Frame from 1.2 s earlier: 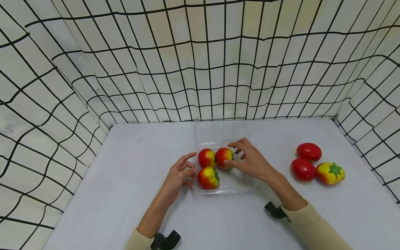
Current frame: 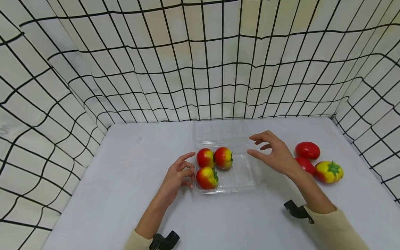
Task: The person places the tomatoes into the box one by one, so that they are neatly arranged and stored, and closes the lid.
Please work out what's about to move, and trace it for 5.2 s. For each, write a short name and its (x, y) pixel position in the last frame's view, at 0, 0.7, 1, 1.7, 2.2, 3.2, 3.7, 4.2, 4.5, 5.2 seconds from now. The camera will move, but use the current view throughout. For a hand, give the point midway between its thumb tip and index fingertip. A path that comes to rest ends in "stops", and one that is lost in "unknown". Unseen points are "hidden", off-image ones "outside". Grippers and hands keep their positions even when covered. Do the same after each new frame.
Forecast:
red and yellow tomato: (305, 166) (305, 166) (305, 166) (305, 166) (305, 166) (305, 166) (305, 166) (302, 168) (297, 165) (292, 155)
right hand: (241, 145) (255, 147) (260, 147) (274, 150) (281, 153) (293, 160) (292, 165) (290, 169) (287, 167) (284, 152)

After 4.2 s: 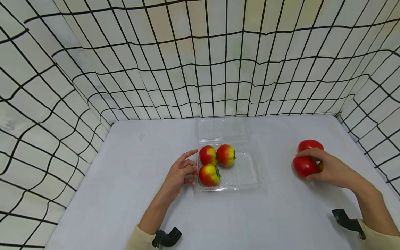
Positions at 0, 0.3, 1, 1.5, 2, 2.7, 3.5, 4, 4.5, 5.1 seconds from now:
red and yellow tomato: (306, 166) (301, 163) (296, 153) (290, 150) (279, 151) (268, 149) (253, 155) (246, 161) (240, 165) (232, 171)
right hand: (294, 168) (290, 165) (287, 150) (280, 149) (268, 150) (260, 148) (246, 152) (240, 158) (234, 161) (225, 167)

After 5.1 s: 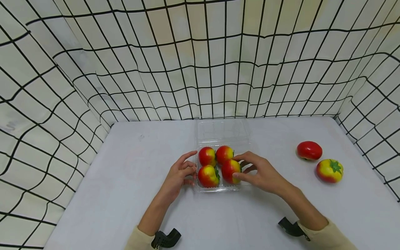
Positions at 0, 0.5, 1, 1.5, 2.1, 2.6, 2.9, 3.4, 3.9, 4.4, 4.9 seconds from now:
right hand: (225, 168) (221, 169) (221, 173) (220, 173) (226, 167) (243, 155) (250, 152) (263, 146) (280, 143) (295, 144) (302, 147)

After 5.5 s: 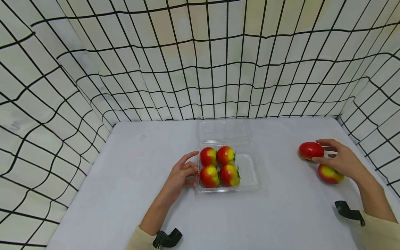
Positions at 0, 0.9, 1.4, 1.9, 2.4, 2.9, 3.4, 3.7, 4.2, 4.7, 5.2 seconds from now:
red tomato: (311, 151) (313, 146) (308, 142) (297, 142) (289, 143) (281, 143) (271, 144) (266, 144) (260, 144) (250, 149) (248, 153)
right hand: (305, 151) (307, 146) (301, 142) (290, 142) (280, 141) (271, 141) (261, 140) (257, 141) (249, 143) (241, 147) (238, 152)

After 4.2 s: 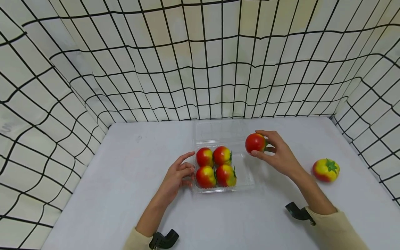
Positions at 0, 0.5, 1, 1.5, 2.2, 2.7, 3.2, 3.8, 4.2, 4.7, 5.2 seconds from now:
red tomato: (256, 144) (246, 149) (244, 153) (241, 155) stops
right hand: (245, 143) (237, 147) (234, 152) (233, 155) (233, 154) (237, 152) (246, 148) (259, 145) (269, 144) (279, 146) (288, 147)

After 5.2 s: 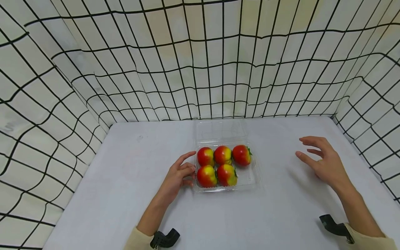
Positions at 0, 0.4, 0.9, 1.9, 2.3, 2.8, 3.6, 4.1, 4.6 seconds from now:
yellow and red tomato with green stem: (328, 170) (328, 170) (328, 170) (328, 170) (324, 169) (318, 162) (308, 157) (299, 159) (292, 154)
right hand: (289, 146) (302, 148) (309, 152) (314, 159) (312, 163) (306, 159) (296, 155) (289, 151) (283, 150)

